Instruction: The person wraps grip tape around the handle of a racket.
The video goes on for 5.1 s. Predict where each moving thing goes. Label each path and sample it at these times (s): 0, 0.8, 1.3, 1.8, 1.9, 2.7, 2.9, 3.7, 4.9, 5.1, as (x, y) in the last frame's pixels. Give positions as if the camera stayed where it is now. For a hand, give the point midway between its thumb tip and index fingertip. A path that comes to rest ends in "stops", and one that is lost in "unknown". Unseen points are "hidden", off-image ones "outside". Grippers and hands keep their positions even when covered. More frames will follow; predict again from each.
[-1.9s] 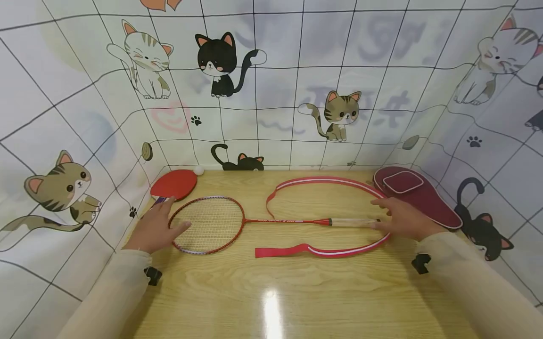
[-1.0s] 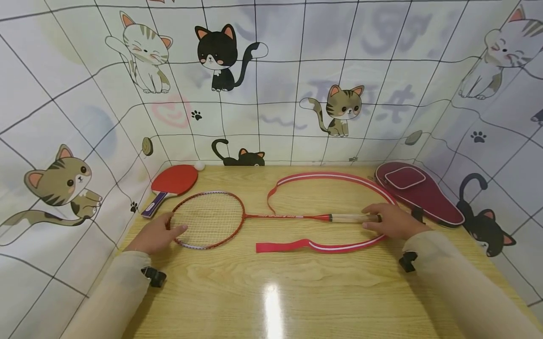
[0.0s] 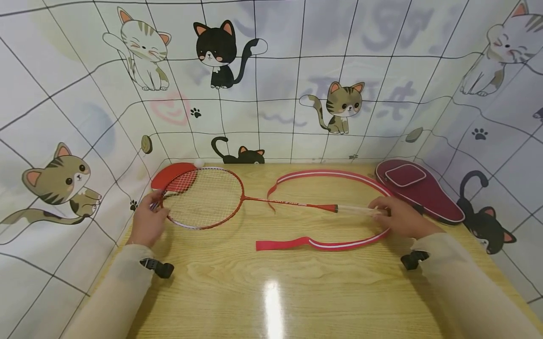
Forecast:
red badminton racket: (272, 202) (264, 196) (261, 190) (258, 191) (258, 190) (250, 184) (247, 185) (234, 184) (230, 182) (229, 183)
left hand: (166, 198) (162, 188) (168, 185) (165, 179) (169, 179) (235, 183) (253, 188) (273, 205) (266, 210) (266, 209)
right hand: (374, 213) (358, 218) (354, 222) (342, 227) (341, 227) (333, 229) (328, 231) (307, 238) (294, 241) (296, 230)

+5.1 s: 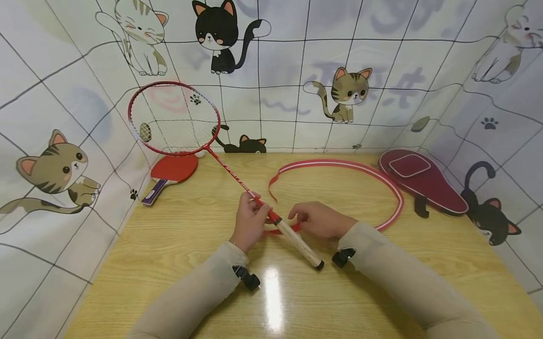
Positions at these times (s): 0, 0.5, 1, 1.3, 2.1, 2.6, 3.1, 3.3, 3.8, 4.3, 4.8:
right hand: (298, 222) (299, 210) (296, 205) (293, 205) (285, 209) (282, 216) (282, 216) (284, 216) (285, 217) stops

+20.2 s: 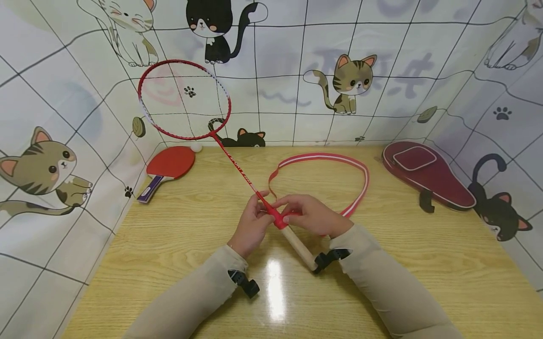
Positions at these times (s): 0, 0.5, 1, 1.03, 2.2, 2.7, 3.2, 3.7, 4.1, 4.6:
pink-red grip tape strip: (366, 170) (365, 171) (365, 172) (365, 172) (361, 174) (361, 176) (359, 176) (359, 177) (357, 179) (354, 180)

